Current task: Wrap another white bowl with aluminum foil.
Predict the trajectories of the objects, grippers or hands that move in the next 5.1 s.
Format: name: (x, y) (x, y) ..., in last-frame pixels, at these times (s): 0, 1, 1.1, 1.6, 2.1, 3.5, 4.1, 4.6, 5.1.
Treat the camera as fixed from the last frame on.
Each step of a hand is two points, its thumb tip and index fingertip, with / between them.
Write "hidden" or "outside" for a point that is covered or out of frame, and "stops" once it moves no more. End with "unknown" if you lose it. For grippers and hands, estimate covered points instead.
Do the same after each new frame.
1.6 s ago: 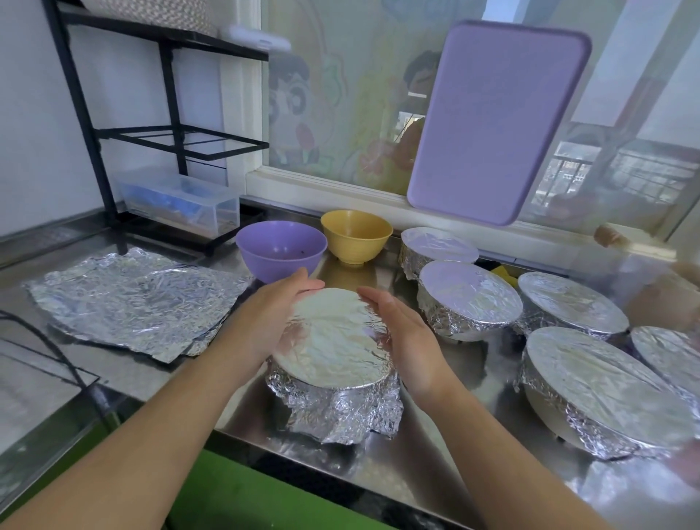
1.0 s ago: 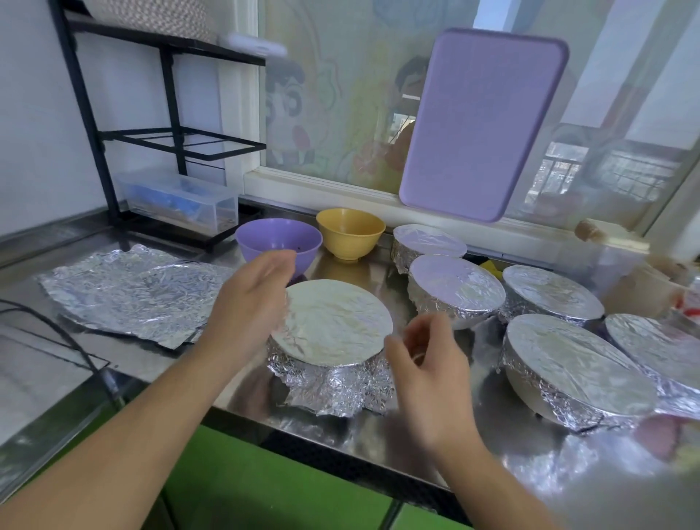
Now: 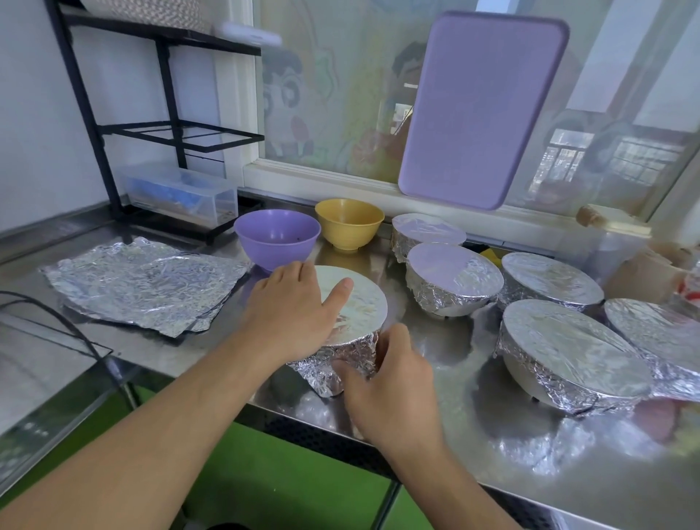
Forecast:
foil-covered bowl: (331, 320) (334, 321) (334, 320) (336, 320) (336, 319) (328, 310) (333, 306) stops
left hand: (344, 281)/(308, 271) (344, 283)/(308, 273) (345, 283)/(310, 275) (346, 285)/(313, 283) (347, 284)/(315, 286) (342, 277)/(290, 259) (355, 284)/(321, 268) stops
right hand: (337, 357)/(371, 349) (392, 351)/(392, 328) (378, 346)/(382, 321) (385, 352)/(362, 339) (397, 326)/(390, 328) (333, 370)/(358, 330) (366, 339)/(378, 344) (371, 348)/(376, 358) (374, 344)/(375, 343)

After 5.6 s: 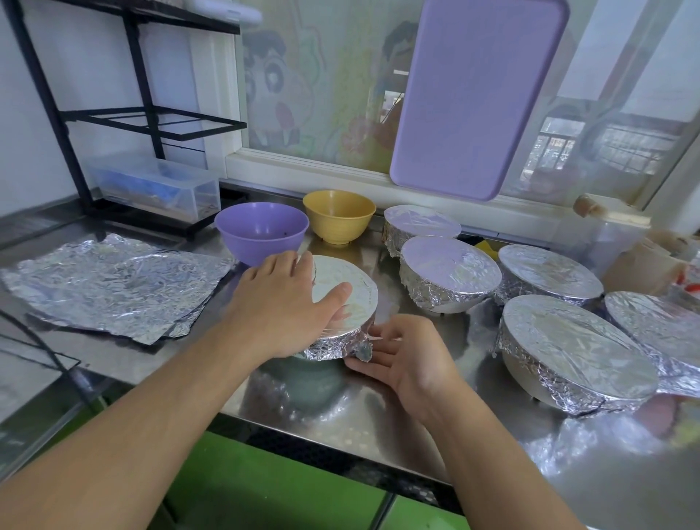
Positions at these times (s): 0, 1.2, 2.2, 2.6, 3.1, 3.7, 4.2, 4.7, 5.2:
left hand: (344, 284)/(308, 270) (345, 282)/(307, 262) (338, 284)/(289, 253) (339, 286)/(288, 254) (332, 276)/(287, 260) (321, 340)/(275, 261) (321, 361)/(293, 282) (330, 368)/(293, 286) (342, 365)/(263, 261)
right hand: (377, 344)/(359, 337) (373, 293)/(347, 286) (347, 343)/(358, 351) (367, 389)/(360, 376) (304, 347)/(366, 270) (328, 351)/(348, 289) (327, 354)/(353, 276) (319, 360)/(356, 267) (338, 294)/(357, 258)

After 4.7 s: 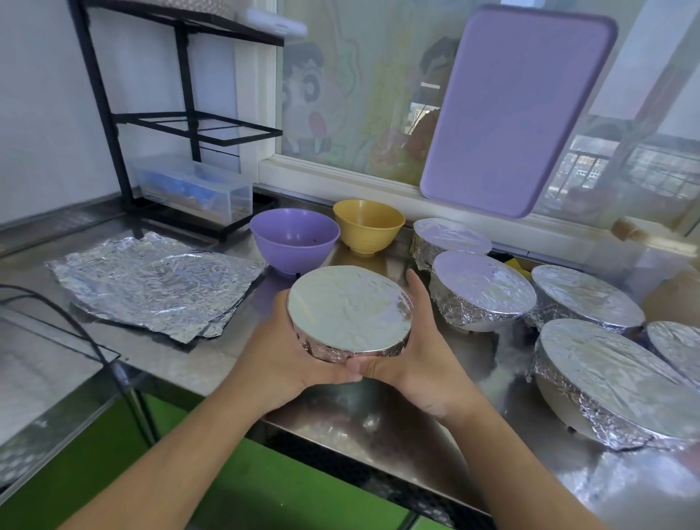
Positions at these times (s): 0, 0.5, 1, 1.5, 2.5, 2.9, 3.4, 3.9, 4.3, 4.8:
left hand: (363, 380)/(325, 294) (378, 379)/(304, 269) (342, 370)/(311, 283) (369, 368)/(320, 286) (371, 374)/(321, 286) (364, 375)/(299, 270) (361, 374)/(318, 288) (330, 249)/(342, 250) (302, 253)/(332, 263) (283, 278)/(309, 279)
right hand: (352, 371)/(396, 281) (379, 306)/(391, 270) (382, 363)/(403, 284) (358, 359)/(378, 284) (373, 381)/(379, 300) (374, 375)/(388, 286) (355, 371)/(370, 292) (389, 295)/(386, 274) (401, 295)/(377, 284) (405, 300)/(382, 286)

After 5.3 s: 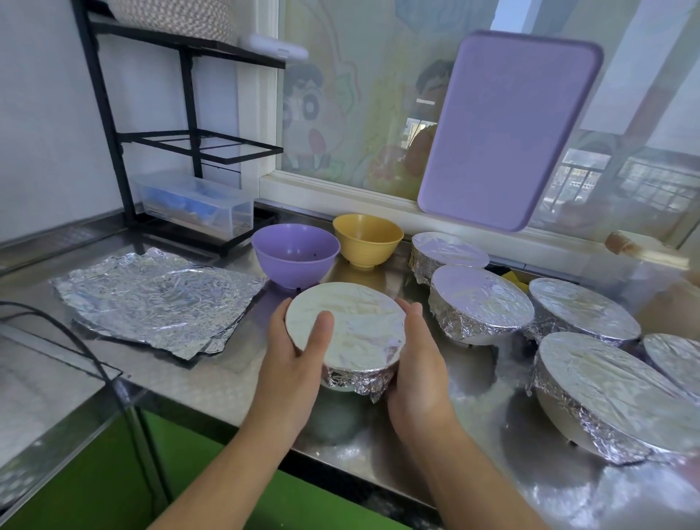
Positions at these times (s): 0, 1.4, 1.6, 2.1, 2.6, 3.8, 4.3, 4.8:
foil-covered bowl: (346, 338) (352, 337) (355, 337) (361, 336) stops
left hand: (332, 311)/(308, 292) (349, 390)/(325, 299) (354, 400)/(322, 298) (365, 390)/(334, 298) (363, 391)/(328, 304) (339, 401)/(334, 304) (347, 398)/(336, 305) (357, 385)/(331, 298)
right hand: (402, 300)/(382, 297) (363, 395)/(383, 307) (376, 386)/(384, 311) (372, 389)/(392, 312) (368, 394)/(396, 314) (375, 394)/(394, 311) (364, 397)/(395, 316) (358, 395)/(400, 317)

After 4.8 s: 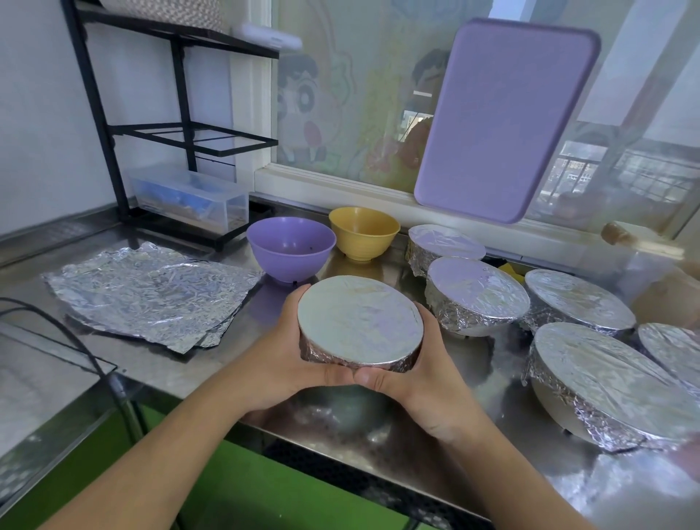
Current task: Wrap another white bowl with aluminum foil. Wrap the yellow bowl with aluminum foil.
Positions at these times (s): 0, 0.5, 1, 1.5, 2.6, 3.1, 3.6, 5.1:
foil-covered bowl: (360, 328) (361, 315) (370, 285) (377, 278) stops
yellow bowl: (363, 233) (363, 233) (363, 233) (363, 233) (363, 233) (366, 220) (364, 220) (398, 358)
left hand: (354, 376)/(327, 290) (339, 359)/(321, 299) (348, 312)/(342, 262) (319, 317)/(335, 284) (322, 276)/(329, 272) (336, 204)/(338, 212) (337, 214)/(336, 216) (300, 351)/(308, 345)
right hand: (354, 386)/(397, 308) (370, 367)/(391, 305) (384, 324)/(394, 281) (401, 334)/(399, 305) (422, 300)/(420, 322) (405, 231)/(402, 235) (393, 222)/(389, 224) (394, 336)/(393, 309)

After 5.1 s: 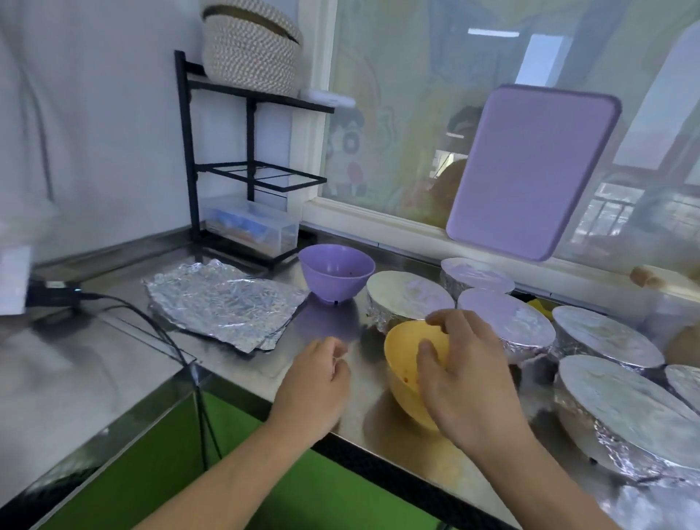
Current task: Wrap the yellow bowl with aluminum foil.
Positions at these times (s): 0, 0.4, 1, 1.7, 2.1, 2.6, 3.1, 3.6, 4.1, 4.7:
yellow bowl: (430, 374) (430, 374) (430, 374) (430, 374) (439, 380) (420, 397) (419, 406) (419, 406) (419, 406) hidden
aluminum foil sheet: (225, 303) (225, 303) (231, 299) (282, 308) (337, 318) (324, 310) (304, 303) (344, 283) (415, 356) (408, 382)
right hand: (426, 346)/(427, 325) (234, 350)/(243, 333) (293, 293)/(279, 296) (420, 320)/(411, 302) (510, 392)/(488, 392) (454, 332)/(456, 324) (418, 304)/(406, 313) (444, 276)/(440, 308) (528, 388)/(538, 408) (513, 402)/(531, 423)

